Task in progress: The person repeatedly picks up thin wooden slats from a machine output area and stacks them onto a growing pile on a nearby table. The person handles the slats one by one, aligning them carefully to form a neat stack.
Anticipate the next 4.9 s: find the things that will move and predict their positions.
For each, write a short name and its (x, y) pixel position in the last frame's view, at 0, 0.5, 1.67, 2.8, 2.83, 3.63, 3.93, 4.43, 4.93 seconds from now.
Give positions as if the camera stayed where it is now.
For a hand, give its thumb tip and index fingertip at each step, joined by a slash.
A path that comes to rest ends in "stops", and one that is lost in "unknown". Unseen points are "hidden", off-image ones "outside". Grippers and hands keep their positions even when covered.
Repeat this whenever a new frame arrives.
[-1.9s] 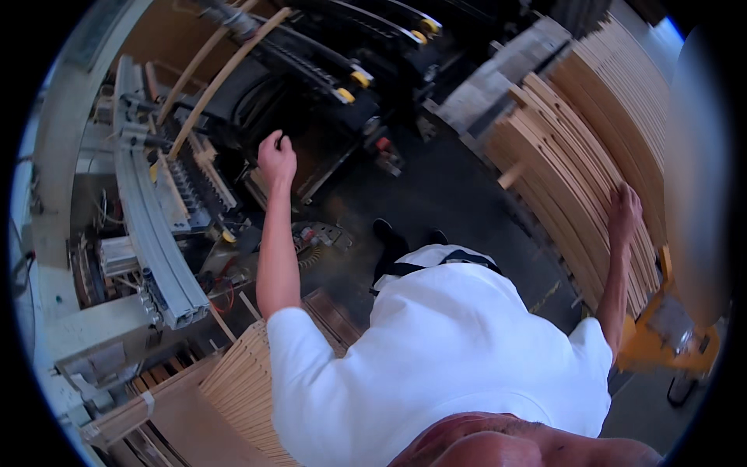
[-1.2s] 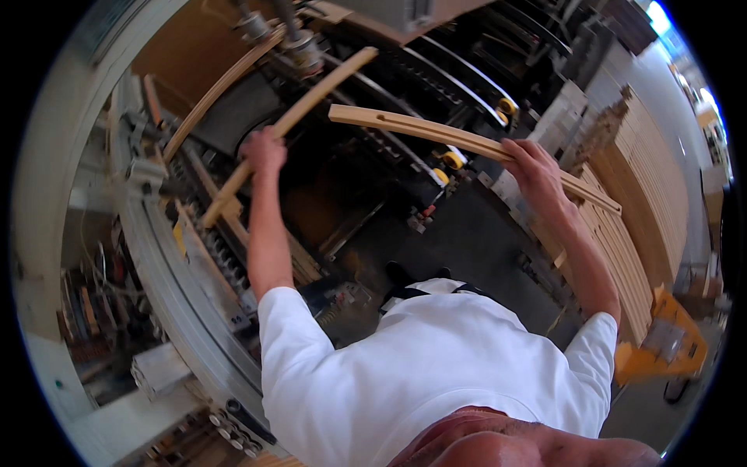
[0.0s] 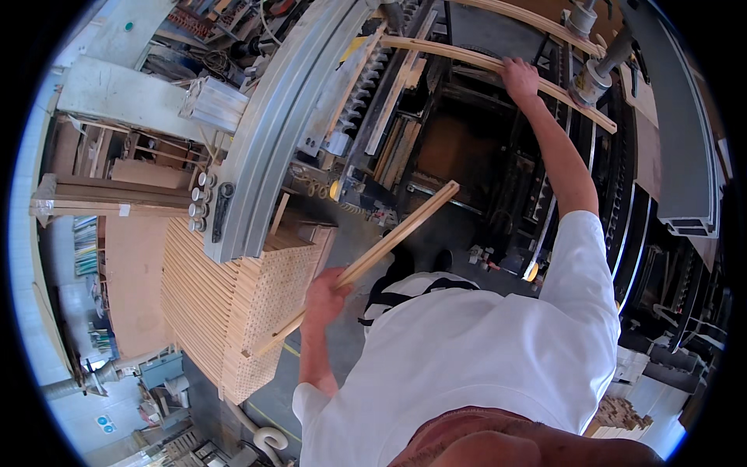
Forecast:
grooved wooden slat: (348, 276) (293, 343) (197, 352) hidden hidden hidden hidden hidden hidden
grooved wooden slat: (509, 70) (508, 66) (516, 83) (516, 83) (516, 83) (510, 84) (484, 190) (414, 266) (345, 275)
grooved wooden slat: hidden hidden hidden (482, 461) (481, 461) (547, 377) (579, 230) (514, 86) (509, 69)
left hand: (350, 288)/(344, 269) (298, 354)/(293, 339) (198, 340)/(203, 340) (447, 293)/(454, 279) (458, 290)/(464, 276) (501, 93)/(504, 72) (481, 203)/(491, 187) (412, 277)/(421, 257) (347, 291)/(342, 277)
right hand: (500, 70)/(507, 65) (509, 65)/(516, 59) (382, 250)/(383, 241) (472, 460)/(478, 464) (470, 461)/(476, 465) (530, 400)/(550, 390) (572, 235)/(576, 211) (500, 83)/(494, 69) (493, 66)/(495, 61)

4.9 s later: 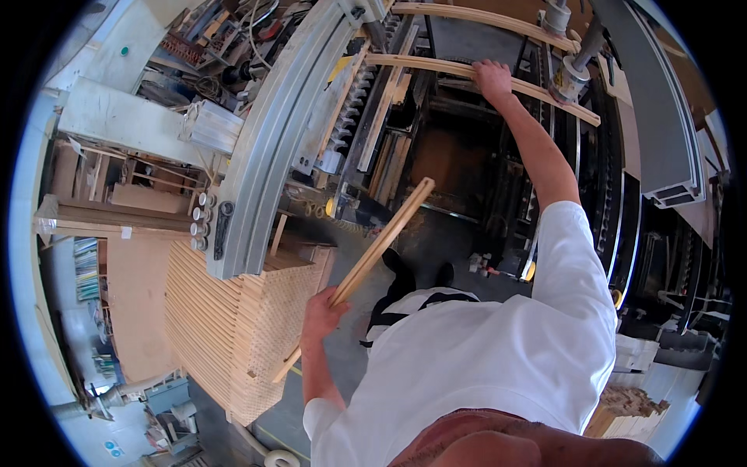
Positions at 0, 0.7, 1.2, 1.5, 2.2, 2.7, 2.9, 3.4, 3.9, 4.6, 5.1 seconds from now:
grooved wooden slat: (345, 290) (286, 381) (201, 396) (202, 378) hidden hidden hidden hidden hidden hidden hidden
grooved wooden slat: (490, 76) (481, 70) (491, 72) (491, 72) (491, 72) (491, 72) (491, 72) (491, 72) (488, 84) (410, 260) (351, 292)
grooved wooden slat: hidden hidden hidden hidden hidden hidden outside (512, 462) (574, 346) (494, 93) (488, 74)
left hand: (348, 306)/(343, 292) (289, 405)/(289, 399) (211, 401)/(214, 399) (207, 377)/(209, 379) (183, 349)/(179, 346) (350, 304)/(352, 290) (424, 291)/(429, 279) (466, 139)/(467, 123) (487, 100)/(487, 76) (420, 275)/(426, 257) (354, 304)/(346, 288)
right hand: (476, 75)/(477, 69) (459, 63)/(466, 49) (366, 190)/(368, 179) (367, 258)/(365, 251) (409, 336)/(414, 325) (501, 450)/(511, 451) outside outside (562, 373)/(579, 356) (485, 91)/(476, 81) (483, 75)/(483, 70)

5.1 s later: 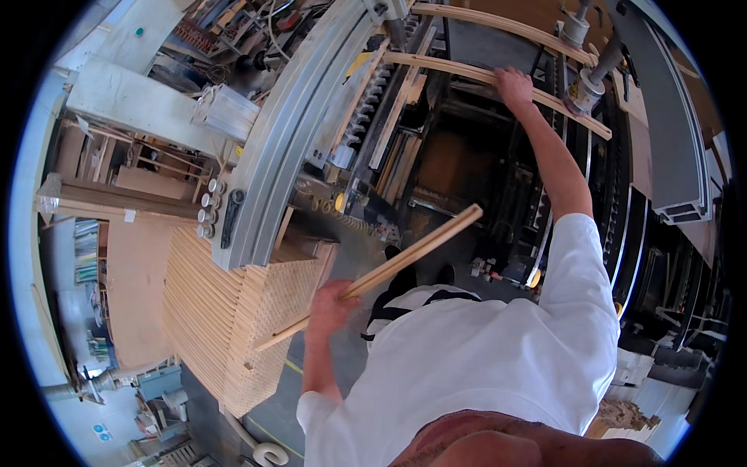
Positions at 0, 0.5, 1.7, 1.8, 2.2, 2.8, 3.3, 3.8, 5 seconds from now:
grooved wooden slat: (356, 288) (309, 350) (200, 367) (203, 357) hidden hidden hidden hidden hidden
grooved wooden slat: (507, 81) (508, 84) (401, 172) (401, 172) (401, 172) (401, 172) (401, 172) (500, 134) (356, 283)
grooved wooden slat: hidden hidden hidden hidden hidden outside (541, 451) (588, 286) (505, 79)
left hand: (357, 301)/(351, 285) (306, 376)/(300, 364) (195, 357)/(199, 359) (198, 355)/(198, 357) (177, 328)/(175, 319) (436, 276)/(439, 262) (499, 116)/(498, 97) (506, 156)/(511, 142) (365, 293)/(357, 281)
right hand: (500, 81)/(499, 75) (489, 78)/(497, 66) (376, 290)/(376, 278) (378, 302)/(379, 290) (426, 372)/(435, 362) outside (514, 465)/(529, 465) (582, 299)/(591, 275) (490, 79)/(491, 71)

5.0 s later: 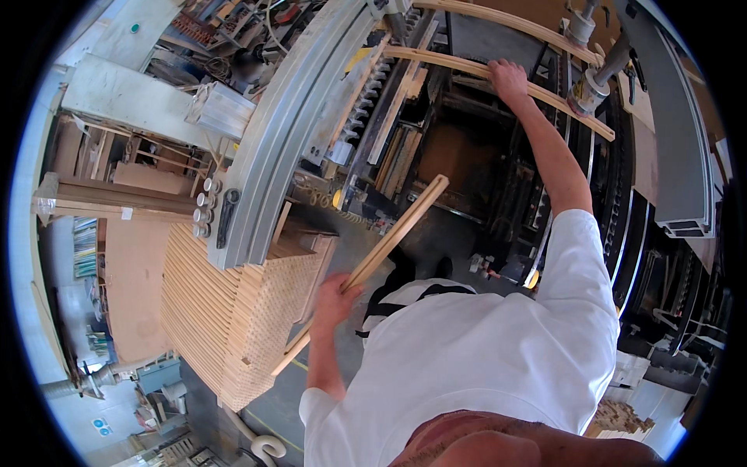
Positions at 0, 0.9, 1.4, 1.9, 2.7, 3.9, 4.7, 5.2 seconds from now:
grooved wooden slat: (353, 280) (206, 370) (201, 361) (196, 355) hidden hidden hidden hidden
grooved wooden slat: (508, 76) (514, 76) (514, 76) (514, 76) (514, 76) (508, 116) (402, 268) (342, 285)
grooved wooden slat: hidden hidden hidden hidden (514, 441) (578, 331) (514, 80) (507, 75)
left hand: (362, 290)/(354, 279) (216, 393)/(216, 388) (197, 362)/(199, 366) (192, 348)/(190, 350) (385, 283)/(390, 267) (503, 125)/(506, 111) (398, 282)/(399, 262) (349, 296)/(341, 284)
right hand: (493, 75)/(493, 67) (381, 139)/(385, 124) (356, 275)/(353, 265) (391, 311)/(395, 299) outside (568, 365)/(582, 352) (517, 83)/(518, 77) (506, 79)/(507, 73)

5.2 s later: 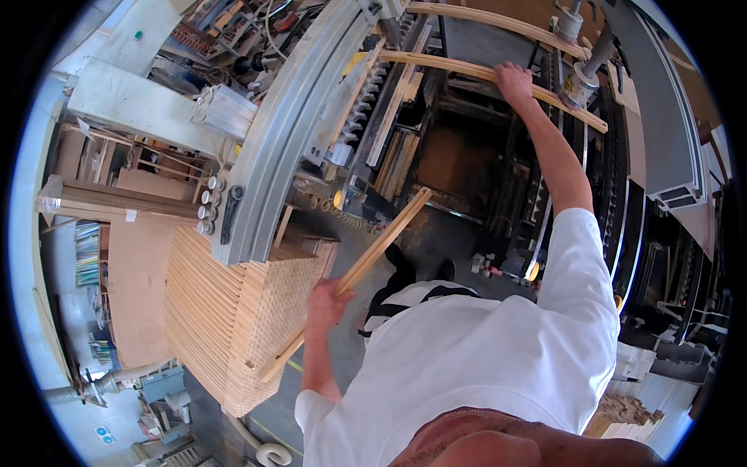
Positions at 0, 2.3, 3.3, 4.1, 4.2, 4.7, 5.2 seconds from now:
grooved wooden slat: (502, 77) (471, 27) (471, 27) (485, 199) (459, 225) (376, 269) (310, 319)
grooved wooden slat: hidden hidden (533, 462) (562, 169) (525, 120) (493, 68) (495, 72)
left hand: (352, 296)/(344, 284) (170, 340)/(168, 337) (478, 203)/(480, 187) (489, 218)/(499, 205) (477, 252)/(487, 237) (370, 288)/(371, 263) (311, 343)/(308, 332)
right hand: (499, 79)/(500, 73) (383, 341)/(387, 330) outside (563, 195)/(566, 176) (537, 147)/(534, 129) (486, 79)/(492, 74) (489, 77)/(493, 71)

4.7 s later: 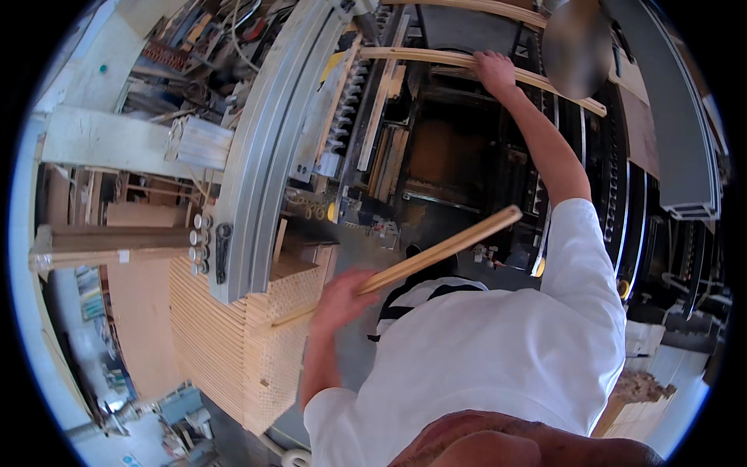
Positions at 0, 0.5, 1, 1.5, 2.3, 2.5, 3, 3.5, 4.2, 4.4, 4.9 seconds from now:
grooved wooden slat: (379, 280) (319, 335) (244, 372) (212, 287) (224, 267) hidden hidden hidden hidden hidden hidden
grooved wooden slat: (490, 65) (492, 69) (452, 89) (312, 352) (312, 352) (312, 352) (312, 352) (312, 352) (520, 153) (471, 249) (382, 286)
grooved wooden slat: hidden hidden hidden hidden hidden hidden hidden (512, 448) (574, 323) (569, 211) (497, 75)
left hand: (375, 300)/(373, 274) (323, 359)/(318, 347) (269, 416)/(269, 409) (206, 279)/(211, 284) (273, 279)/(248, 265) (280, 268)/(257, 255) (283, 262)/(258, 251) (476, 216)/(481, 190) (496, 124)/(496, 111) (488, 223)/(492, 207) (380, 295)/(374, 274)
right hand: (473, 66)/(478, 60) (476, 64)/(479, 57) (466, 58)/(471, 42) (416, 181)/(418, 170) (454, 303)/(458, 293) (460, 329)/(466, 317) (512, 436)/(522, 438) (503, 454)/(507, 455) (567, 333)/(580, 316) (560, 211)/(560, 185) (477, 70)/(474, 62)

